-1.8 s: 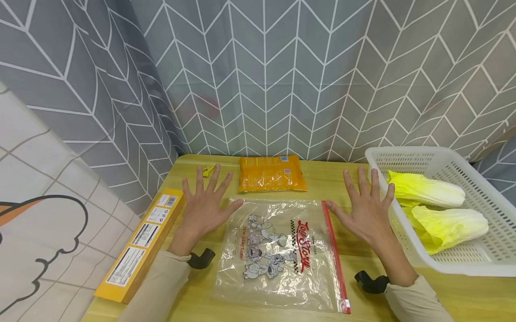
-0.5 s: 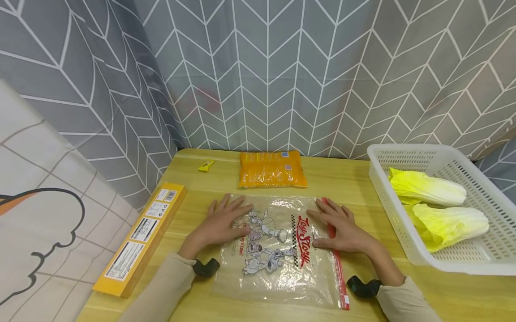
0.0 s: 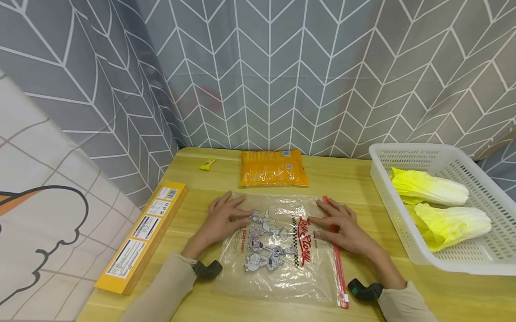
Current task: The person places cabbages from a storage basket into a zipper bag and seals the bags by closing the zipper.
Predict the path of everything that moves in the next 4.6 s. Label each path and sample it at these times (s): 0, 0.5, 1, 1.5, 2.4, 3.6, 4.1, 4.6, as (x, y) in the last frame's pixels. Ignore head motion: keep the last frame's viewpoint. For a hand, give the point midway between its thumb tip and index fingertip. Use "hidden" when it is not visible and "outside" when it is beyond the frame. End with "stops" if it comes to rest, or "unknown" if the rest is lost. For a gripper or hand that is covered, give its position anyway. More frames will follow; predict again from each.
clear printed zipper bag with red zip: (280, 248) (279, 246) (279, 246) (276, 231) (276, 222) (267, 204) (264, 200) (265, 197)
left hand: (249, 218) (248, 219) (248, 218) (249, 202) (255, 203) (248, 207) (243, 200) (273, 225)
right hand: (311, 229) (310, 228) (311, 227) (311, 215) (310, 208) (306, 212) stops

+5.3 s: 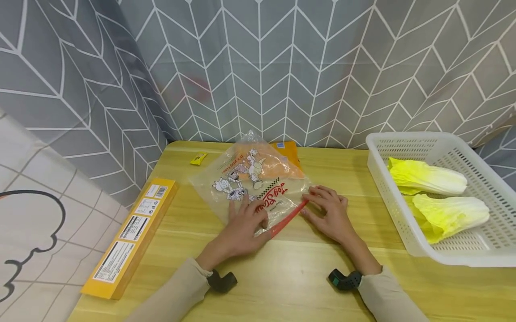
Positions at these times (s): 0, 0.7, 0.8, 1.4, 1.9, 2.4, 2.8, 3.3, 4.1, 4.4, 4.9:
left hand: (266, 233) (261, 230) (261, 229) (263, 227) (262, 221) stops
right hand: (301, 204) (300, 208) (299, 208) (292, 212) (291, 211) (277, 225) (279, 221) (291, 205) (360, 168) (397, 166) (442, 189)

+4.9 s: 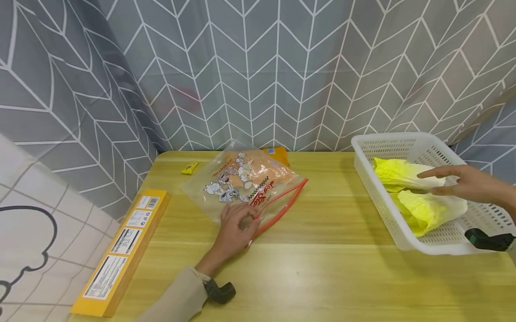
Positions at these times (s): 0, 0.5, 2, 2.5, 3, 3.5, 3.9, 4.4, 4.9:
clear printed zipper bag with red zip: (245, 185) (243, 184) (237, 183) stops
yellow and white napa cabbage: (430, 210) (430, 210) (429, 213) (426, 206) (431, 186) (435, 164) (404, 160) (359, 159) (310, 174)
left hand: (255, 222) (254, 220) (249, 217) (247, 216) stops
right hand: (423, 184) (435, 198) (427, 207) (432, 199) unknown

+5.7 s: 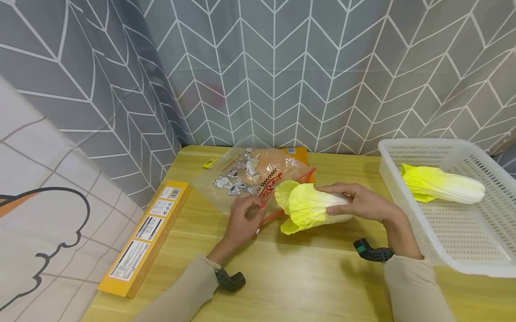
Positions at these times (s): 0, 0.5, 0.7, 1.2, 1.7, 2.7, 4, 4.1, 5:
clear printed zipper bag with red zip: (253, 179) (252, 179) (252, 179) (251, 177) (250, 177) (251, 175) (257, 171) stops
yellow and white napa cabbage: (313, 206) (302, 194) (294, 195) (289, 205) (290, 208) (297, 189) (298, 177) (298, 174) (286, 188)
left hand: (262, 210) (260, 211) (259, 210) (251, 204) (249, 200) (263, 212) stops
right hand: (320, 201) (313, 193) (307, 195) (298, 204) (297, 205) (305, 187) (303, 179) (305, 177) (296, 193)

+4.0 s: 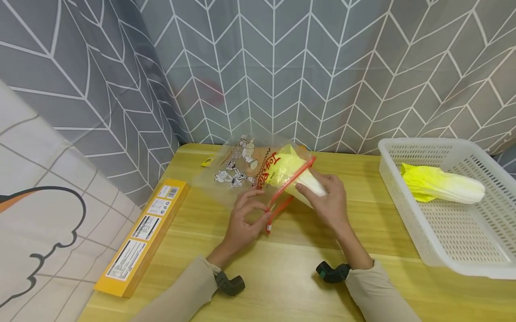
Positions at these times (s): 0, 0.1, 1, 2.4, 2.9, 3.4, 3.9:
clear printed zipper bag with red zip: (256, 170) (256, 167) (255, 171) (260, 161) (268, 163) (264, 164) (262, 164)
yellow and white napa cabbage: (297, 176) (297, 173) (285, 187) (281, 176) (280, 171) (272, 176) (266, 174)
right hand: (302, 178) (304, 177) (295, 193) (293, 184) (292, 189) (285, 192) (281, 191)

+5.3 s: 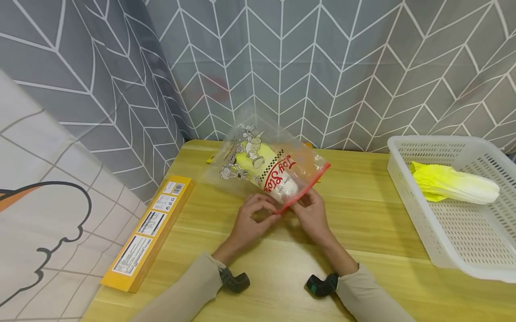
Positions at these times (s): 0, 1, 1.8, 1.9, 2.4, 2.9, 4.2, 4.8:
clear printed zipper bag with red zip: (267, 162) (261, 167) stops
yellow and white napa cabbage: (268, 172) (254, 179) stops
right hand: (286, 189) (279, 198) (284, 195) (287, 194) (303, 179) (322, 181) (443, 156) (465, 182)

